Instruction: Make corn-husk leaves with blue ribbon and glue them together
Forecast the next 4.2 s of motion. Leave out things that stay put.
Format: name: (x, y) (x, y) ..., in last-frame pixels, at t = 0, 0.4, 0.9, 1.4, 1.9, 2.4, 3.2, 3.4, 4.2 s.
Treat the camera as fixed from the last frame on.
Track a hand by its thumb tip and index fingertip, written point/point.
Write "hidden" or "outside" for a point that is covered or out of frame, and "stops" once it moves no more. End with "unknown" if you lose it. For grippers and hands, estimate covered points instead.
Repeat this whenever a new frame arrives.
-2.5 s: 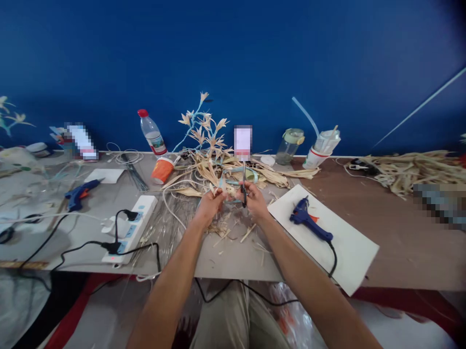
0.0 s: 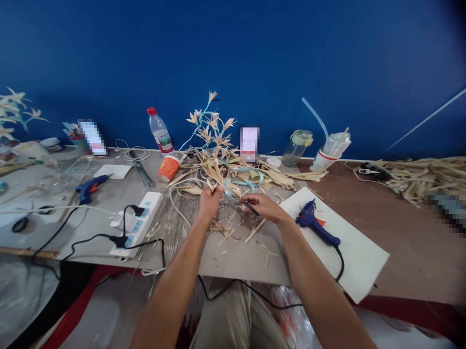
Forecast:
black-handled scissors: (250, 207) (251, 207) (256, 206) (264, 211) (264, 213) (264, 214) (255, 195) (255, 195) (253, 191)
light blue ribbon strip: (229, 196) (230, 196) (231, 197) (234, 199) (236, 201) (237, 202) (231, 196) (234, 195) (214, 192)
right hand: (242, 208)/(238, 204) (243, 209)/(238, 204) (247, 207)/(243, 205) (256, 214)/(249, 213) (256, 216)/(251, 216) (256, 217)/(251, 216) (255, 198)/(259, 185) (258, 198)/(262, 183) (256, 193)/(257, 184)

